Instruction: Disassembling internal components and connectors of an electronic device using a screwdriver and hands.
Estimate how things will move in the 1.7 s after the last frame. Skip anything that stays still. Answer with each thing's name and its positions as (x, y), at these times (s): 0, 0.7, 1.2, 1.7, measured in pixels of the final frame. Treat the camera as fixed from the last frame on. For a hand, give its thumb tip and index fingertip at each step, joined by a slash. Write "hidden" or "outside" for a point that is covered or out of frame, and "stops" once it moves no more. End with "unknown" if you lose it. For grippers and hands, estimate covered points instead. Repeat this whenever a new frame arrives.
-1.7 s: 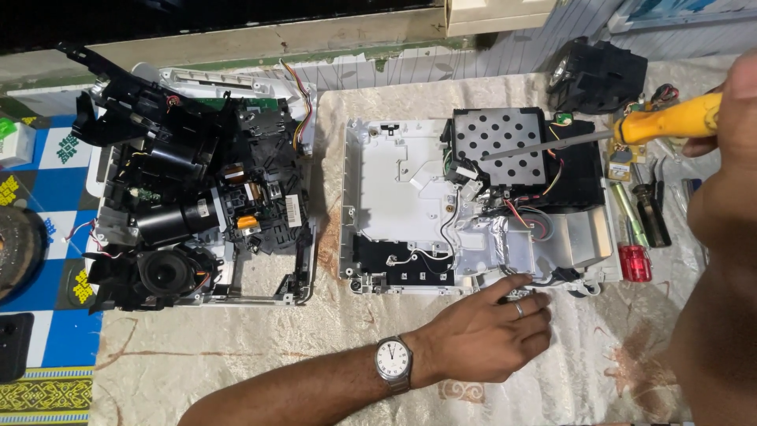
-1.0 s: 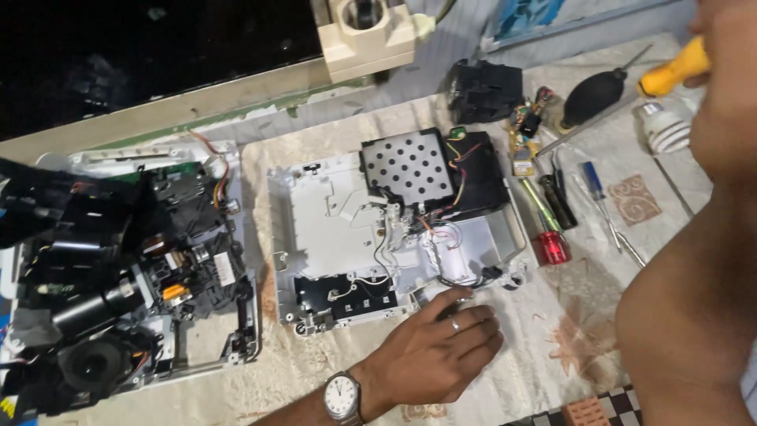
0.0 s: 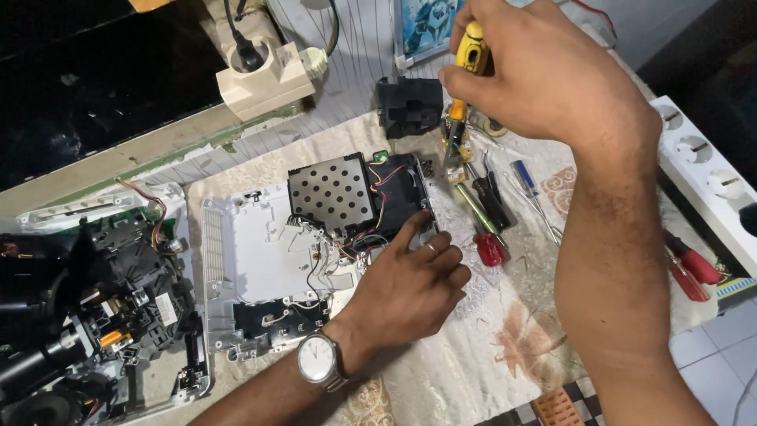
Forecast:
yellow-handled screwdriver: (458, 109) (453, 115) (469, 120) (455, 112)
left hand: (456, 280)/(444, 282) (464, 299)/(463, 274) (379, 223)/(373, 209) (356, 210)/(351, 184)
right hand: (455, 76)/(466, 45) (448, 82)/(461, 50) (491, 55)/(521, 23) (506, 37)/(504, 49)

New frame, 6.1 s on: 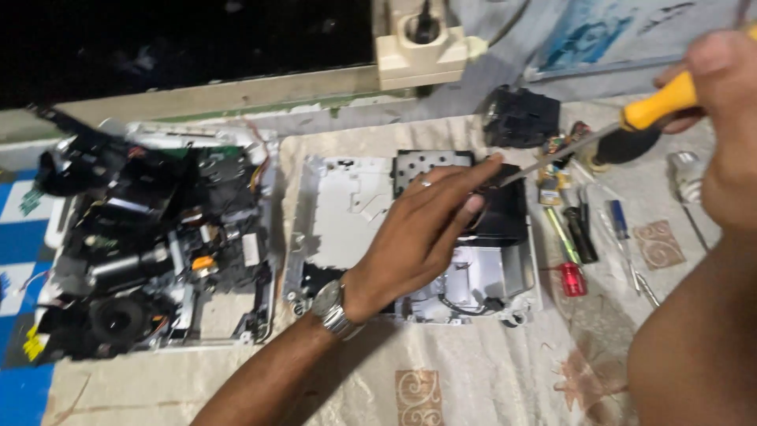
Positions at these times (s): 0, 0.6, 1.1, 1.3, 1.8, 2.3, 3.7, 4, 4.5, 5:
yellow-handled screwdriver: (636, 115) (606, 101) (633, 94) (645, 93) (735, 134) (703, 134) (576, 120) (579, 112) (579, 112) (562, 120)
white projector casing with power supply: (414, 239) (414, 239) (414, 239) (415, 247) (417, 247) (414, 249) (409, 250) stops
left hand: (477, 204)/(497, 161) (502, 186)/(497, 159) (512, 216)/(487, 179) (513, 213)/(508, 179) (518, 242)/(522, 176) (528, 247)/(504, 178) (507, 211)/(502, 168) (510, 209)/(503, 163) (509, 211)/(495, 164) (505, 211)/(500, 169)
right hand: (715, 53)/(676, 64) (605, 43)/outside (641, 33)/outside (658, 23)/outside outside (733, 76)/outside (562, 57)/(613, 62) (577, 67)/(567, 27) (592, 53)/(567, 17) (587, 57)/(553, 29)

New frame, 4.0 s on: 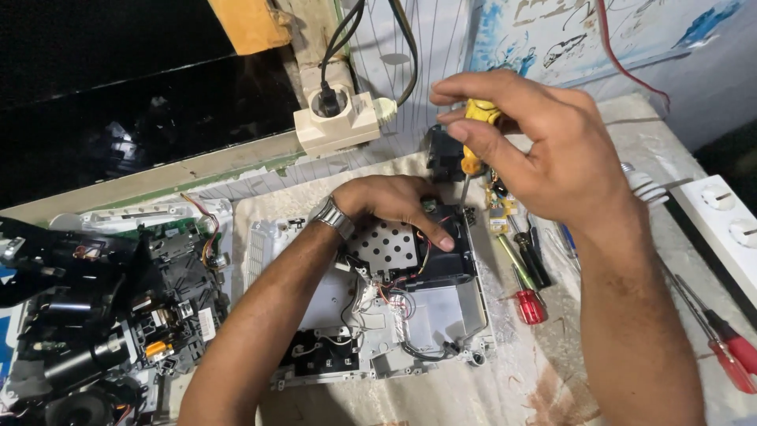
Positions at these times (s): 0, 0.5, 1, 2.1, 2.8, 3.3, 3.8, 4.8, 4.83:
yellow-handled screwdriver: (471, 163) (472, 163) (458, 172) (472, 182) (477, 176) (488, 180) (486, 175) (485, 137) (482, 140)
right hand: (458, 126)/(445, 90) (467, 113)/(444, 81) (460, 119)/(436, 91) (477, 169)/(458, 126) (474, 149)/(480, 108) (491, 171)/(484, 137) (480, 179)/(478, 131) (473, 101)/(507, 77) (471, 103)/(504, 79)

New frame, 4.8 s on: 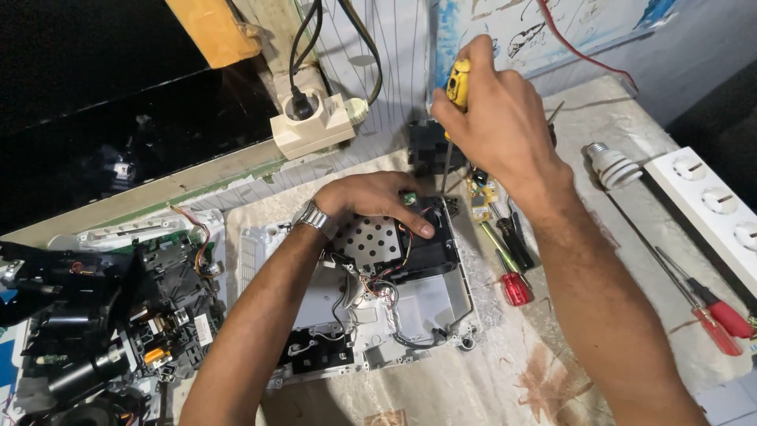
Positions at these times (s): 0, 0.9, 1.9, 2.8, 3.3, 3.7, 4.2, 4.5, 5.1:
yellow-handled screwdriver: (451, 128) (466, 116) (452, 114) (459, 111) (467, 109) (482, 126) (495, 207) (503, 231) (480, 256)
white projector casing with power supply: (357, 292) (357, 292) (357, 292) (357, 292) (357, 290) (350, 290) (338, 305) (335, 308) (342, 313)
left hand: (430, 234)/(424, 191) (412, 174)/(428, 177) (415, 181)/(423, 176) (405, 184)/(405, 185) (398, 216)/(372, 196) (400, 233)/(402, 196) (413, 266)/(338, 234) (413, 277)/(334, 247) (417, 287)/(351, 241)
right hand: (436, 93)/(465, 67) (464, 67)/(502, 47) (453, 63)/(491, 46) (465, 75)/(497, 39) (472, 70)/(512, 34) (503, 83)/(553, 34) (527, 206)/(552, 179) (540, 248)/(543, 220) (516, 276)/(572, 238)

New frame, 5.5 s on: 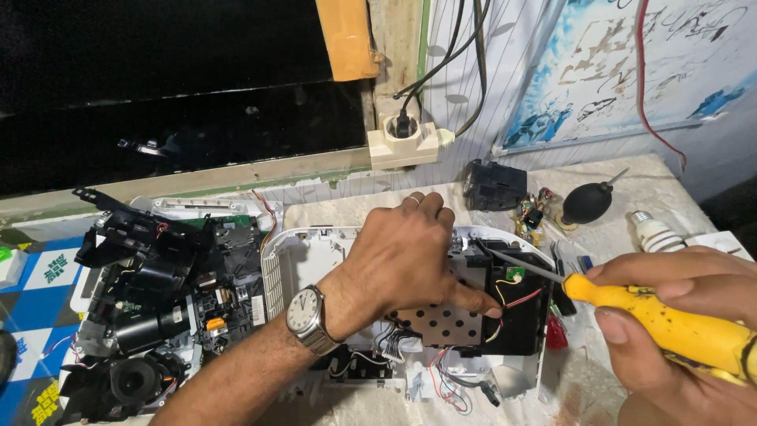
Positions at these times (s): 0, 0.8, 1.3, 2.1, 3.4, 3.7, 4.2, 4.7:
yellow-handled screwdriver: (577, 288) (568, 296) (565, 315) (578, 312) (576, 303) (571, 302) (524, 275) (478, 203)
left hand: (490, 311)/(424, 260) (491, 311)/(423, 262) (494, 311)/(423, 263) (496, 314)/(419, 272) (497, 316)/(425, 261) (496, 314)/(425, 259) (485, 297)/(413, 261) (467, 256)/(454, 215)
right hand: (610, 311)/(671, 290) (593, 345)/(629, 318) (587, 391)/(623, 375) (618, 384)/(634, 341) (619, 357)/(638, 329) (608, 361)/(637, 334) (520, 322)/(546, 267) (467, 214)/(485, 180)

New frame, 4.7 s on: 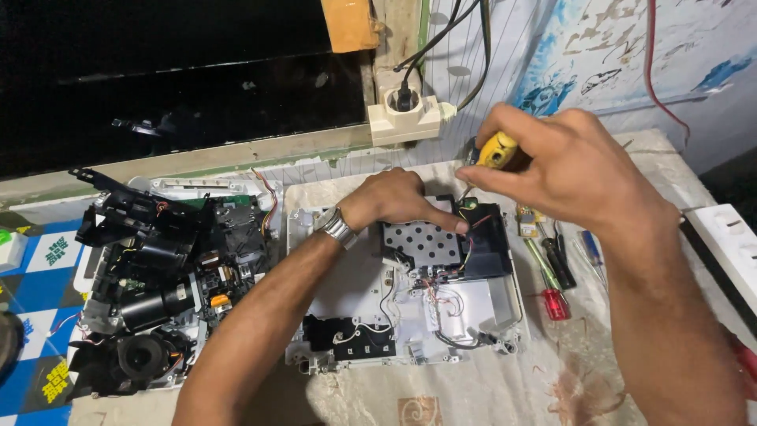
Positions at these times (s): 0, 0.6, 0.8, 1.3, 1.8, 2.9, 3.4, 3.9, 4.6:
yellow-handled screwdriver: (479, 174) (456, 170) (453, 168) (460, 167) (460, 164) (464, 170) (461, 168) (463, 165) (636, 279)
left hand: (467, 228)/(454, 190) (457, 229)/(428, 200) (454, 231)/(428, 210) (454, 232)/(442, 191) (455, 210)/(437, 199) (460, 193)/(463, 197) (455, 194)/(459, 190) (439, 198)/(456, 191) (392, 268)/(401, 257)
right hand: (468, 185)/(486, 150) (439, 143)/(483, 120) (443, 139)/(492, 112) (448, 142)/(483, 106) (451, 136)/(468, 122) (448, 149)/(522, 151) (463, 167)/(463, 131) (433, 147)/(498, 134) (654, 305)/(654, 292)

